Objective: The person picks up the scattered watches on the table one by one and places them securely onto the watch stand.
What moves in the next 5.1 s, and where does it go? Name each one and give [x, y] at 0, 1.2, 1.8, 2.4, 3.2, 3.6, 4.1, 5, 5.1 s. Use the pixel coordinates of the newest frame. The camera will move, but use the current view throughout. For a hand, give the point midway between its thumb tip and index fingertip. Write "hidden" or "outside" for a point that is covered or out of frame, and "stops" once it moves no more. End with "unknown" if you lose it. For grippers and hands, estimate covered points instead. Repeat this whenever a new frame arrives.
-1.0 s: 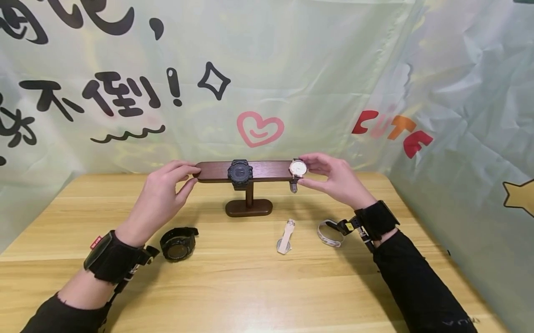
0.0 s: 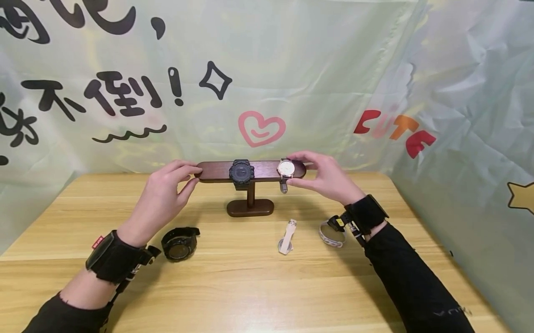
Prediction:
white-faced watch with dark strap: [286, 170] [266, 170] stops
left hand: [202, 176] [202, 175] [202, 175] [202, 175] [202, 176] [204, 179] [212, 185] [241, 217] [244, 220]
right hand: [292, 172] [271, 172] [270, 171] [269, 172] [273, 172] [286, 175] [300, 186] [297, 231] [296, 232]

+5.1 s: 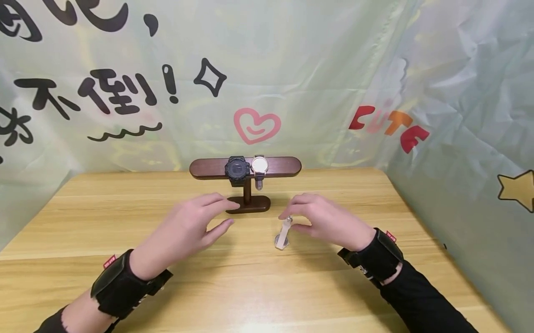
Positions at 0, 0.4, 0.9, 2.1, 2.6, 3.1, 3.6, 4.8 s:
small cream-strap watch: [283, 235] [283, 235] [282, 237] [277, 236] [278, 236] [275, 234] [271, 233] [261, 236]
left hand: [240, 216] [247, 231] [250, 236] [252, 241] [251, 241] [252, 237] [259, 234] [269, 237]
right hand: [291, 227] [289, 231] [285, 235] [282, 234] [282, 225] [280, 222] [277, 222] [270, 226]

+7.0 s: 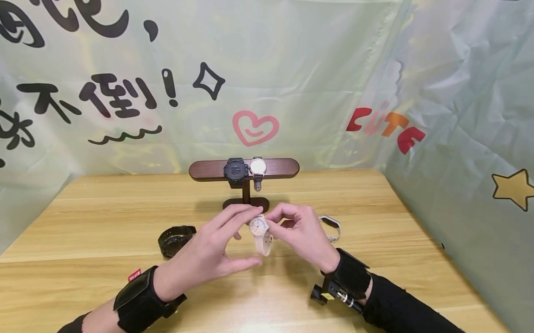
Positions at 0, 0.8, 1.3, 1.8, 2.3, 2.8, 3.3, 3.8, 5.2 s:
small cream-strap watch: [261, 233] [257, 235] [259, 236] [255, 236] [254, 238] [250, 240] [236, 226] [207, 205] [182, 173]
left hand: [265, 238] [267, 238] [267, 240] [267, 239] [265, 241] [261, 246] [246, 231] [216, 209] [192, 178]
right hand: [268, 225] [266, 225] [265, 227] [265, 228] [263, 228] [260, 233] [265, 226] [284, 203] [297, 172]

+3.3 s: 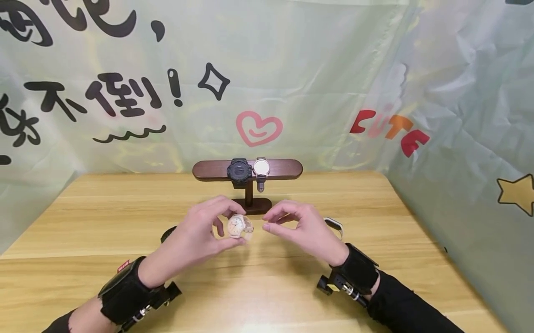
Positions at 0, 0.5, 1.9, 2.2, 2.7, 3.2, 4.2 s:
small cream-strap watch: [239, 227] [210, 205] [186, 172] [189, 171] [192, 170] [195, 170] [201, 170]
left hand: [249, 232] [220, 208] [195, 178] [199, 177] [202, 176] [205, 174] [211, 174]
right hand: [268, 226] [288, 204] [300, 173] stops

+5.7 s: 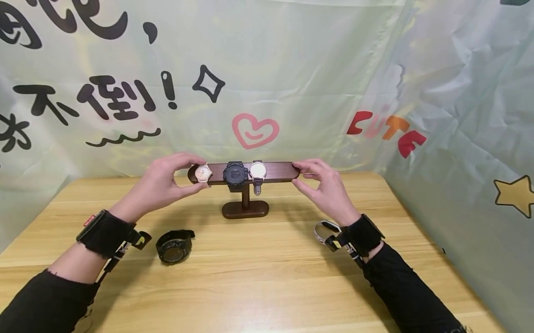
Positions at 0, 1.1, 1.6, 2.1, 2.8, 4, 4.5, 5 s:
small cream-strap watch: [203, 173] [207, 173] [209, 174] [212, 174] [215, 173] stops
left hand: [210, 176] [213, 177] [215, 177] [218, 177] stops

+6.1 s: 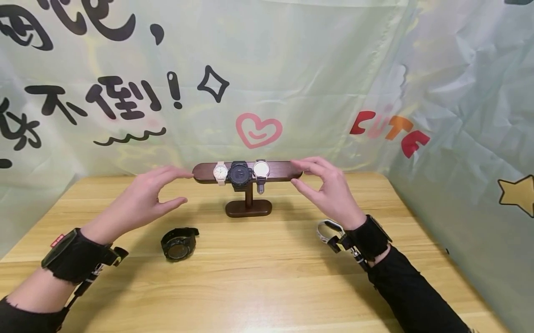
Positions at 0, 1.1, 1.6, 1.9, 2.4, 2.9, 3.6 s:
round black sports watch: [179, 244] [179, 244] [179, 244] [179, 245] [183, 243] [196, 237] [208, 224]
left hand: [193, 189] [173, 228] [178, 235] [180, 240] [189, 244] [200, 238] [210, 226]
right hand: [297, 174] [262, 215] [251, 235] [249, 242] [248, 245] [248, 242] [249, 230]

